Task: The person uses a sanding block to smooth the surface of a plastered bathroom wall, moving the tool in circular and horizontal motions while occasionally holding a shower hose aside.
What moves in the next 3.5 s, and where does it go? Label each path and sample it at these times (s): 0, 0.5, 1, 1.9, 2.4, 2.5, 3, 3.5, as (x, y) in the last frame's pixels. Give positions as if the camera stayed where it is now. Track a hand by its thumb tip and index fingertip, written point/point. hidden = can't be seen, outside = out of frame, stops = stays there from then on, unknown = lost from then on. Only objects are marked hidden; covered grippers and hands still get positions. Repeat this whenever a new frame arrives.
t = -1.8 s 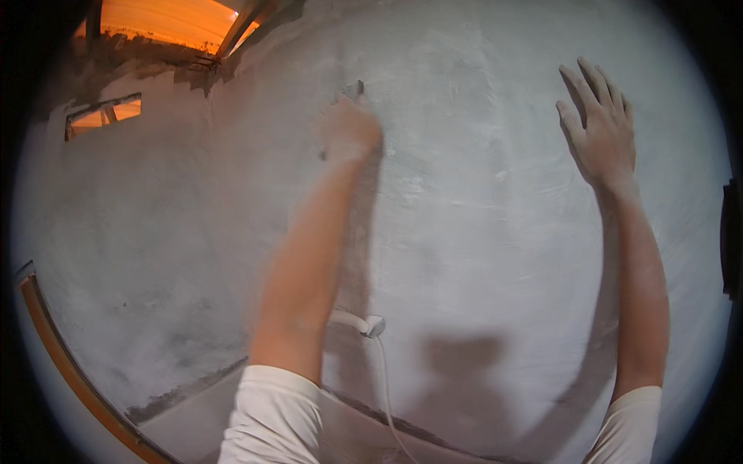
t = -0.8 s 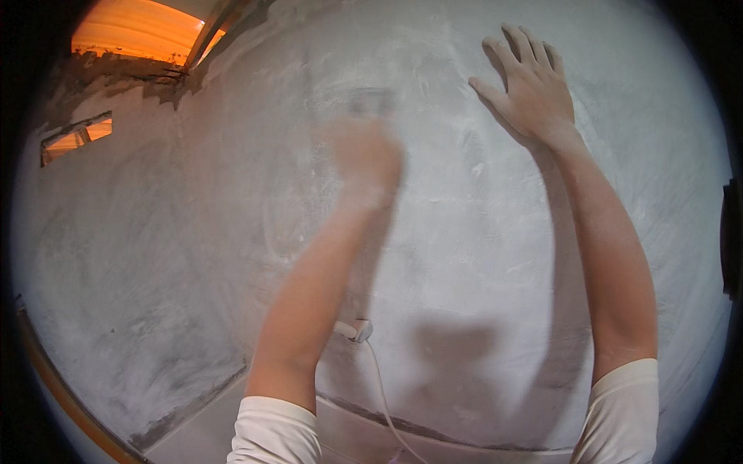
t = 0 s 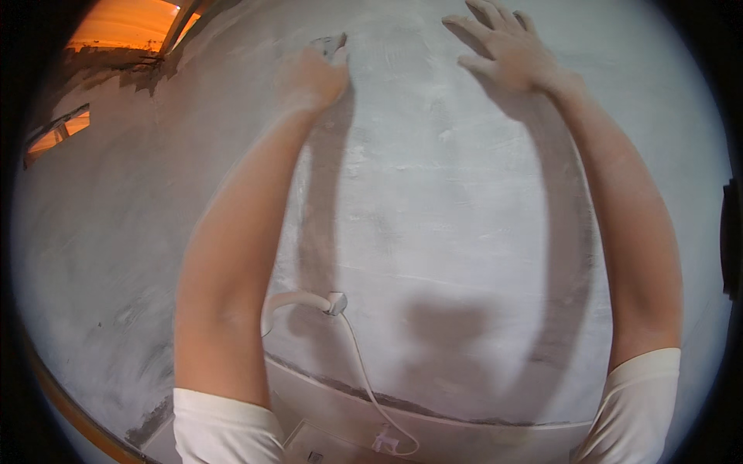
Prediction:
sanding block wrapped in sandpaper: (326, 52) (336, 59) (361, 63) (441, 68) (414, 70) (386, 58) (392, 58) (439, 79)
left hand: (350, 58)/(344, 42) (370, 56)/(368, 48) (390, 62)/(382, 55) (458, 87)/(447, 57) (444, 88)/(425, 60) (408, 68)/(385, 52) (409, 64)/(385, 44) (458, 95)/(440, 62)
right hand: (465, 53)/(466, 11) (537, 41)/(538, 5) (550, 46)/(557, 14) (565, 91)/(567, 54) (583, 106)/(586, 66) (585, 98)/(588, 62) (548, 73)/(566, 41) (549, 77)/(566, 45)

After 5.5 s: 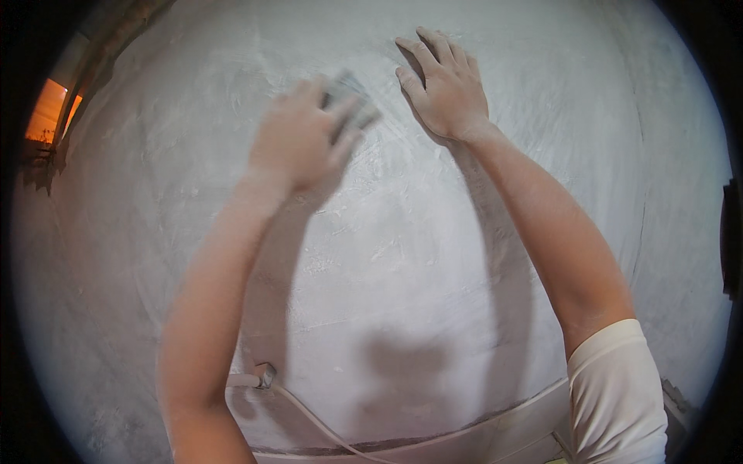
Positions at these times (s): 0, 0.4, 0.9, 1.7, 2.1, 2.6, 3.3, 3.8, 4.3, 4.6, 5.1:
sanding block wrapped in sandpaper: (349, 101) (368, 107) (286, 83) (269, 100) (296, 76) (331, 86) (309, 62) (372, 94) (310, 68) (358, 80) (312, 58)
left hand: (350, 123)/(346, 87) (365, 125)/(362, 89) (308, 102)/(300, 73) (288, 105)/(267, 96) (312, 81)/(293, 69) (352, 97)/(332, 72) (350, 67)/(329, 59) (368, 100)/(358, 73) (330, 74)/(327, 61) (368, 92)/(366, 74) (321, 72)/(319, 53)
right hand: (402, 69)/(402, 36) (405, 69)/(403, 36) (402, 71)/(410, 39) (430, 91)/(437, 52) (432, 95)/(439, 53) (458, 159)/(452, 66) (466, 163)/(443, 75) (462, 165)/(452, 79) (470, 164)/(461, 82) (471, 163)/(463, 83) (412, 41)/(431, 9)

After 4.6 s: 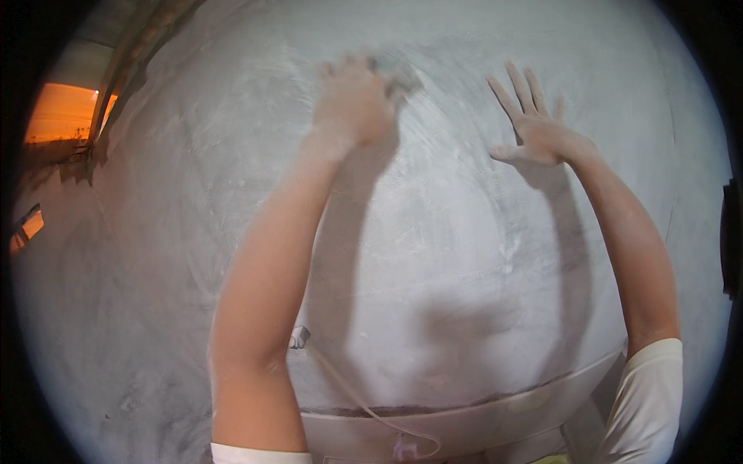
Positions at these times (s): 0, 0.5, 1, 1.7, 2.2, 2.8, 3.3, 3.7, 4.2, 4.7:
sanding block wrapped in sandpaper: (389, 79) (344, 60) (392, 70) (339, 62) (417, 91) (339, 60) (329, 96) (361, 125) (307, 158) (267, 195)
left hand: (398, 91)/(396, 73) (354, 74)/(351, 54) (407, 86)/(404, 61) (353, 72)/(343, 54) (442, 107)/(429, 85) (368, 73)/(354, 73) (364, 115)/(354, 94) (373, 140)/(364, 112) (313, 180)/(313, 150) (278, 214)/(268, 189)
right hand: (496, 157)/(490, 79) (439, 38)/(456, 5) (452, 34)/(471, 7) (478, 41)/(477, 48) (457, 44)/(466, 41) (452, 46)/(467, 25) (462, 63)/(471, 30) (475, 70)/(480, 35) (378, 84)/(385, 37) (336, 125)/(335, 82)

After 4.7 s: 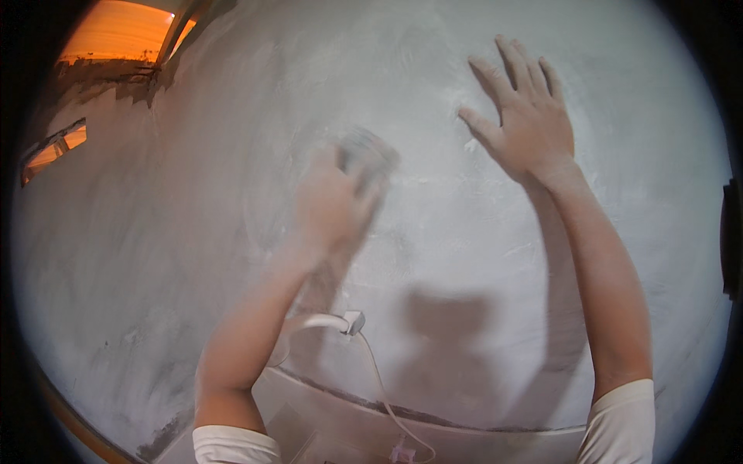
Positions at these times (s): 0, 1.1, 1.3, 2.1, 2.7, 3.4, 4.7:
sanding block wrapped in sandpaper: (366, 159) (442, 307) (465, 358) (517, 383) (492, 387) (500, 402) (613, 245)
left hand: (374, 183)/(368, 152) (459, 323)/(448, 291) (444, 349)/(457, 341) (502, 383)/(498, 354) (482, 376)/(494, 375) (478, 377)/(493, 378) (500, 285)/(512, 231)
right hand: (474, 104)/(481, 56) (483, 353)/(498, 317) (482, 368)/(487, 343) (536, 378)/(507, 362) (477, 403)/(517, 358) (481, 421)/(507, 377) (586, 264)/(610, 227)

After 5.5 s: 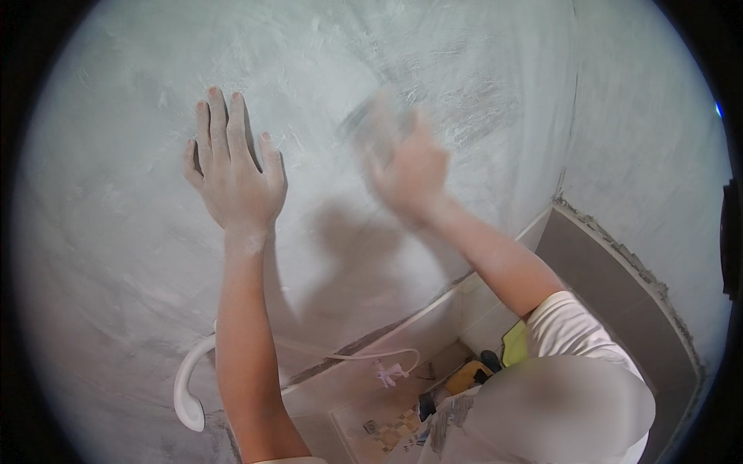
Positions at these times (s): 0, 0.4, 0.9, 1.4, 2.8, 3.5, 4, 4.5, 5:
sanding block wrapped in sandpaper: (377, 130) (419, 107) (366, 168) (363, 185) (424, 124) (362, 202) (367, 220) (374, 193) (365, 201)
left hand: (256, 136)/(235, 93) (301, 199)/(268, 157) (317, 236)/(290, 187) (312, 241)/(288, 198) (336, 258)/(267, 239) unknown
right hand: (362, 146)/(371, 107) (401, 110)/(423, 73) (367, 179)/(378, 137) (362, 189)/(365, 144) (404, 133)/(418, 103) (356, 207)/(362, 177) (354, 236)/(354, 206) (371, 193)/(385, 159) (356, 213)/(357, 178)

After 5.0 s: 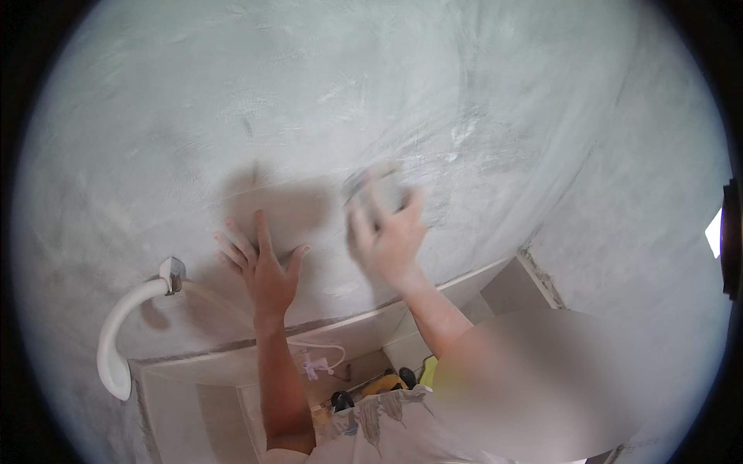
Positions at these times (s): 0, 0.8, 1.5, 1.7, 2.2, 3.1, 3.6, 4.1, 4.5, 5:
sanding block wrapped in sandpaper: (376, 193) (432, 149) (480, 139) (504, 112) (509, 115) (491, 142) (506, 115) (480, 104) (488, 103) (511, 104)
left hand: (301, 248)/(254, 213) (281, 245)/(239, 195) (300, 262)/(272, 209) (308, 261)/(282, 209) (308, 251)/(276, 207) (329, 195)/(277, 157) (290, 215)/(240, 177) (267, 225)/(200, 191) (263, 226)/(194, 196) (249, 230)/(184, 200)
right hand: (361, 202)/(378, 166) (410, 150)/(435, 128) (460, 134)/(480, 123) (488, 107)/(506, 104) (487, 109)/(506, 103) (464, 145)/(482, 126) (477, 116)/(495, 101) (448, 104)/(474, 92) (453, 107)/(478, 99) (482, 96)/(498, 85)

